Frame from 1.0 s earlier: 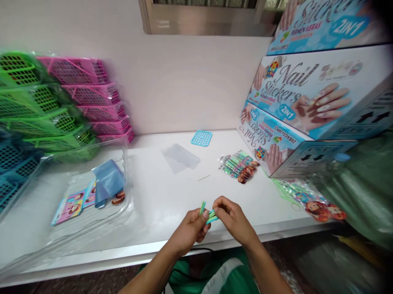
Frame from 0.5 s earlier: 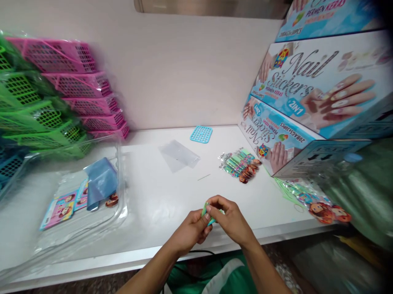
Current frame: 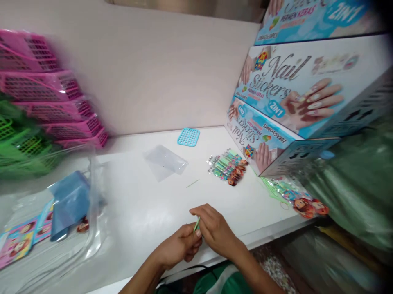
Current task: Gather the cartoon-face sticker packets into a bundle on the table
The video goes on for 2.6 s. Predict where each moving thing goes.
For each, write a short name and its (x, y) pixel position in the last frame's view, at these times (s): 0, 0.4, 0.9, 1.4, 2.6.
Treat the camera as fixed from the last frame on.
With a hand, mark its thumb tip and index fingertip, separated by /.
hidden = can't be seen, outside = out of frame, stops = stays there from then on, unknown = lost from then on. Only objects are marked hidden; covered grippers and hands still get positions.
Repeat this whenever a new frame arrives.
bunch of green and blue sticks: (196, 225) (214, 210) (221, 206) (241, 163) (193, 185)
left hand: (203, 230)/(198, 239) (216, 213)/(212, 220) (209, 204)/(214, 203) (196, 200)/(196, 201) (70, 202)/(67, 196)
right hand: (200, 219)/(190, 209) (211, 206)/(198, 209) (218, 204)/(210, 207) (233, 163)/(234, 169) (182, 190)/(186, 188)

